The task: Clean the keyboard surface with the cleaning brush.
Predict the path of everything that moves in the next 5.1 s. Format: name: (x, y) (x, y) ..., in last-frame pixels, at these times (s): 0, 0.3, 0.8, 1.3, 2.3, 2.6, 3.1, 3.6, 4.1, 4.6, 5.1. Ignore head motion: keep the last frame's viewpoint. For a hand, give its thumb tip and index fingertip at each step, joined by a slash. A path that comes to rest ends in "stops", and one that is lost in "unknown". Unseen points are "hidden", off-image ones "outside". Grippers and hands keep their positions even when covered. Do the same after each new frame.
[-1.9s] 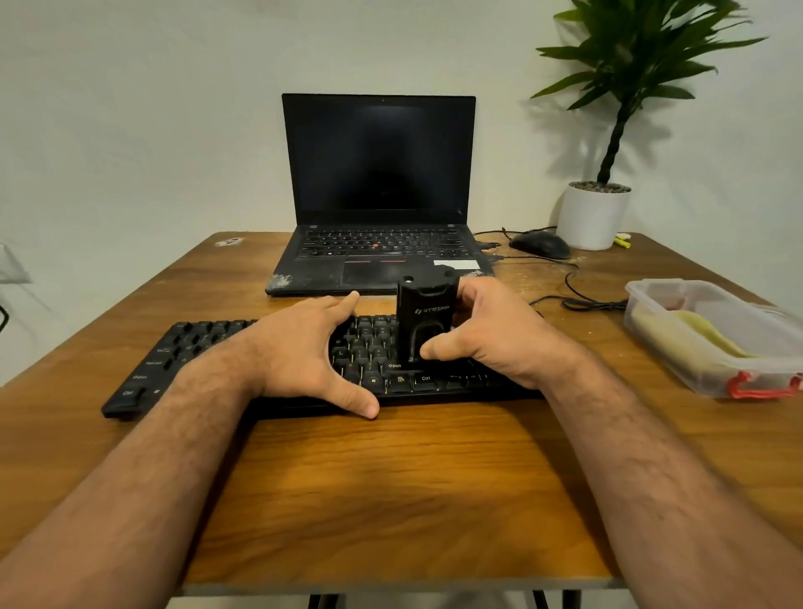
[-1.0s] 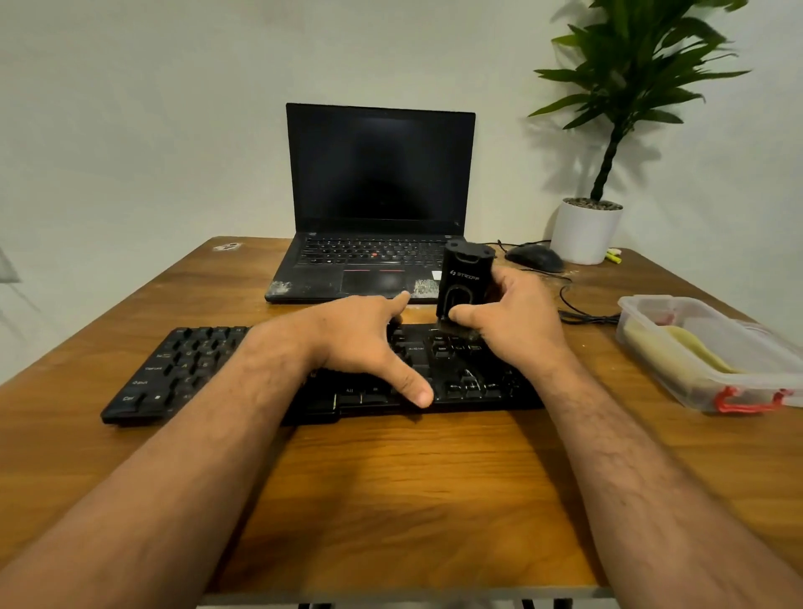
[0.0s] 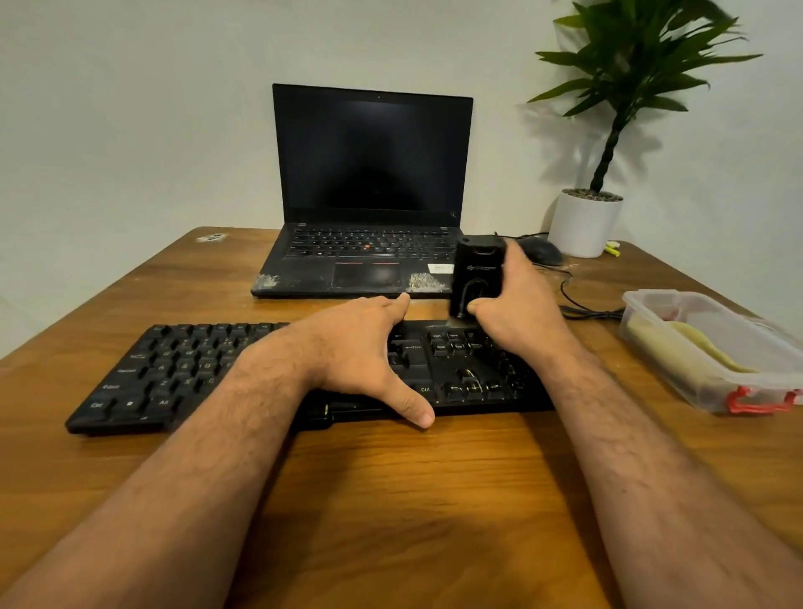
black cleaning brush: (477, 278) (435, 285) (456, 281) (463, 283) (465, 289) (474, 284) (476, 328) (483, 318) (466, 328) (483, 321) (480, 318)
right hand: (474, 308)/(478, 250) (437, 314)/(439, 252) (454, 309)/(459, 253) (449, 313)/(459, 266) (452, 322)/(454, 269) (460, 315)/(467, 267) (470, 362)/(459, 305) (470, 352)/(470, 298) (458, 365)/(452, 307) (472, 361)/(466, 304) (466, 351)/(466, 297)

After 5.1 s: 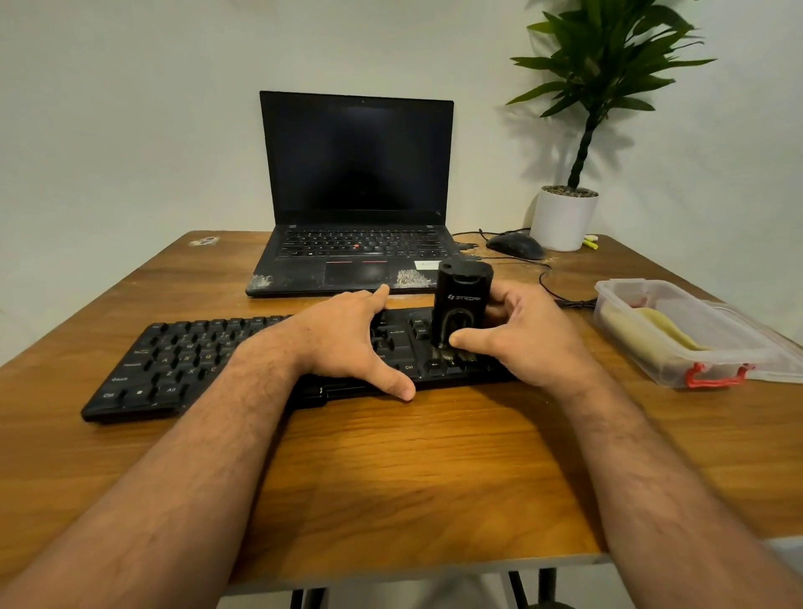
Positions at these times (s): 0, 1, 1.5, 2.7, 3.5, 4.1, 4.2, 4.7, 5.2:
black cleaning brush: (460, 308) (455, 305) (468, 298) (498, 258) (507, 264) (491, 271) (514, 265) (511, 267) (480, 275)
left hand: (411, 396)/(387, 282) (411, 398)/(387, 283) (433, 394)/(403, 282) (462, 393)/(441, 277) (459, 392)/(439, 278) (460, 391)/(439, 281) (460, 394)/(440, 282) (448, 396)/(429, 282) (446, 389)/(424, 280)
right hand: (449, 338)/(447, 289) (444, 341)/(441, 292) (453, 326)/(456, 280) (488, 272)/(502, 237) (506, 287)/(510, 242) (482, 291)/(492, 256) (502, 282)/(515, 253) (501, 285)/(514, 252) (475, 297)/(483, 259)

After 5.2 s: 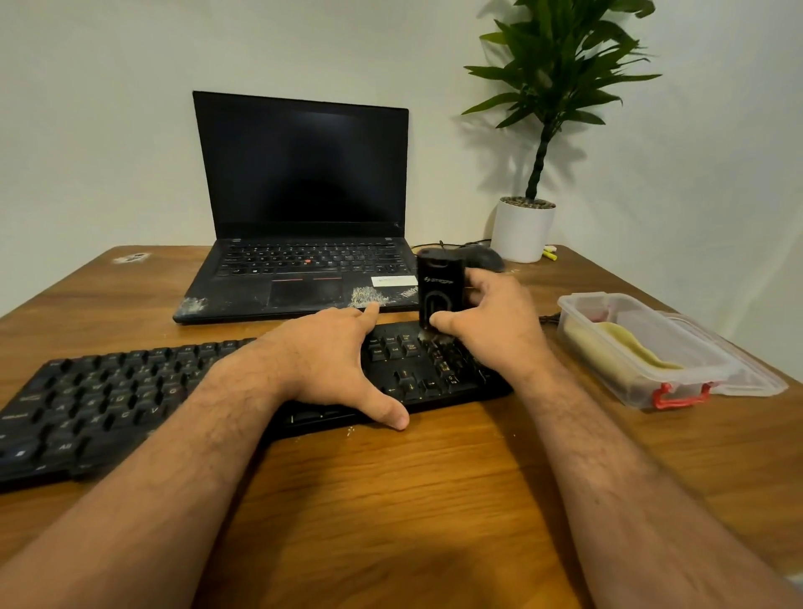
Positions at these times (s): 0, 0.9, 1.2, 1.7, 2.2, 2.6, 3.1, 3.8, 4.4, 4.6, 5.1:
black cleaning brush: (440, 293) (444, 289) (452, 292) (467, 291) (454, 291) (430, 298) (489, 297) (459, 302) (496, 300) (459, 308) (446, 312)
right hand: (436, 317)/(443, 275) (436, 315)/(447, 273) (449, 314)/(456, 271) (470, 315)/(471, 258) (457, 318)/(457, 259) (436, 323)/(432, 266) (491, 320)/(495, 255) (466, 328)/(465, 267) (500, 324)/(506, 262) (469, 339)/(462, 271) (456, 341)/(448, 274)

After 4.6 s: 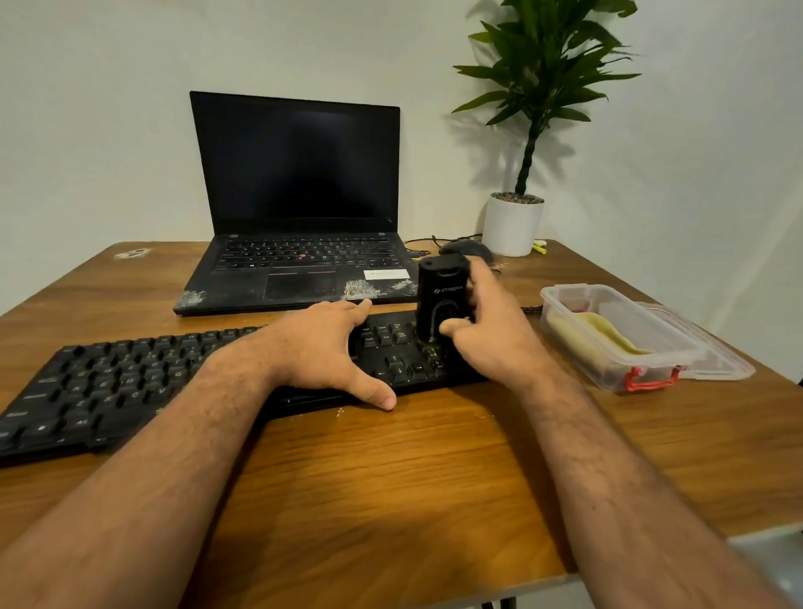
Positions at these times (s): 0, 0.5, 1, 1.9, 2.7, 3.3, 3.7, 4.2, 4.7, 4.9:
black cleaning brush: (443, 299) (431, 303) (447, 304) (486, 300) (435, 314) (490, 298) (462, 304) (453, 312) (454, 316) (484, 307)
right hand: (452, 329)/(446, 264) (440, 330)/(432, 267) (456, 331)/(446, 265) (487, 328)/(485, 262) (443, 339)/(426, 276) (488, 323)/(491, 259) (464, 328)/(464, 266) (457, 336)/(443, 275) (463, 342)/(441, 277) (485, 333)/(484, 265)

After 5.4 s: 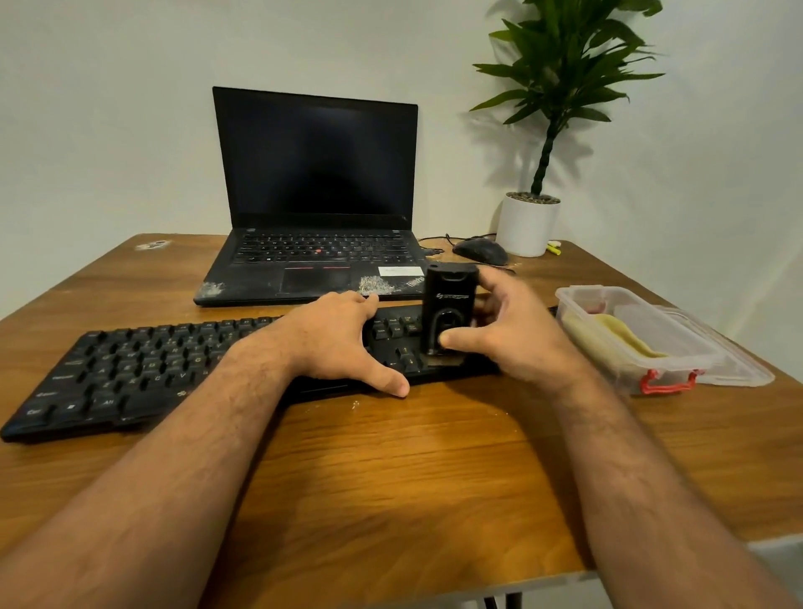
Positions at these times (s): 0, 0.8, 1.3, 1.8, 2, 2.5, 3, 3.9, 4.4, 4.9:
black cleaning brush: (448, 311) (416, 293) (468, 284) (455, 275) (467, 275) (454, 276) (443, 288) (477, 283) (463, 306) (458, 308)
left hand: (405, 390)/(378, 294) (403, 401)/(382, 305) (425, 390)/(397, 316) (416, 395)/(385, 295) (418, 398)/(385, 296) (408, 400)/(387, 295) (409, 399)/(385, 296) (408, 399)/(405, 299) (410, 394)/(394, 292) (408, 393)/(384, 292)
right hand: (443, 339)/(442, 279) (407, 312)/(413, 267) (457, 309)/(466, 267) (448, 293)/(459, 256) (455, 294)/(467, 256) (445, 296)/(454, 255) (435, 310)/(436, 265) (464, 306)/(474, 264) (466, 338)/(455, 295) (458, 337)/(448, 292)

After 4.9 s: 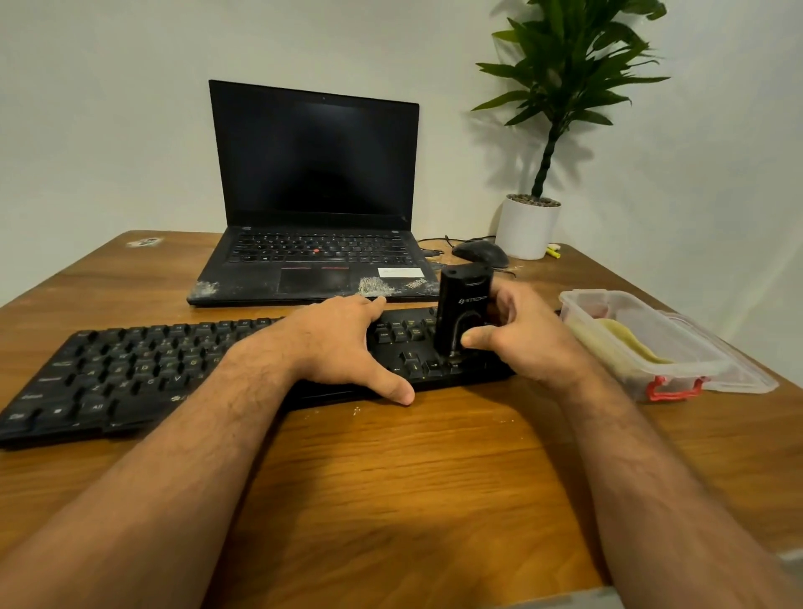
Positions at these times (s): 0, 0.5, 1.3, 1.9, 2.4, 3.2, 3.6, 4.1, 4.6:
black cleaning brush: (463, 310) (465, 302) (466, 274) (464, 275) (484, 274) (475, 286) (447, 274) (459, 273) (419, 293)
left hand: (410, 399)/(385, 293) (414, 400)/(384, 294) (411, 400)/(388, 292) (413, 401)/(386, 294) (410, 403)/(390, 294) (405, 400)/(369, 290) (405, 399)/(376, 290) (395, 396)/(374, 279) (388, 403)/(364, 282)
right hand: (462, 340)/(453, 294) (460, 326)/(457, 281) (454, 292)/(467, 252) (454, 290)/(467, 257) (473, 290)/(488, 256) (461, 309)/(475, 266) (439, 292)/(451, 253) (448, 291)/(463, 251) (407, 322)/(415, 267)

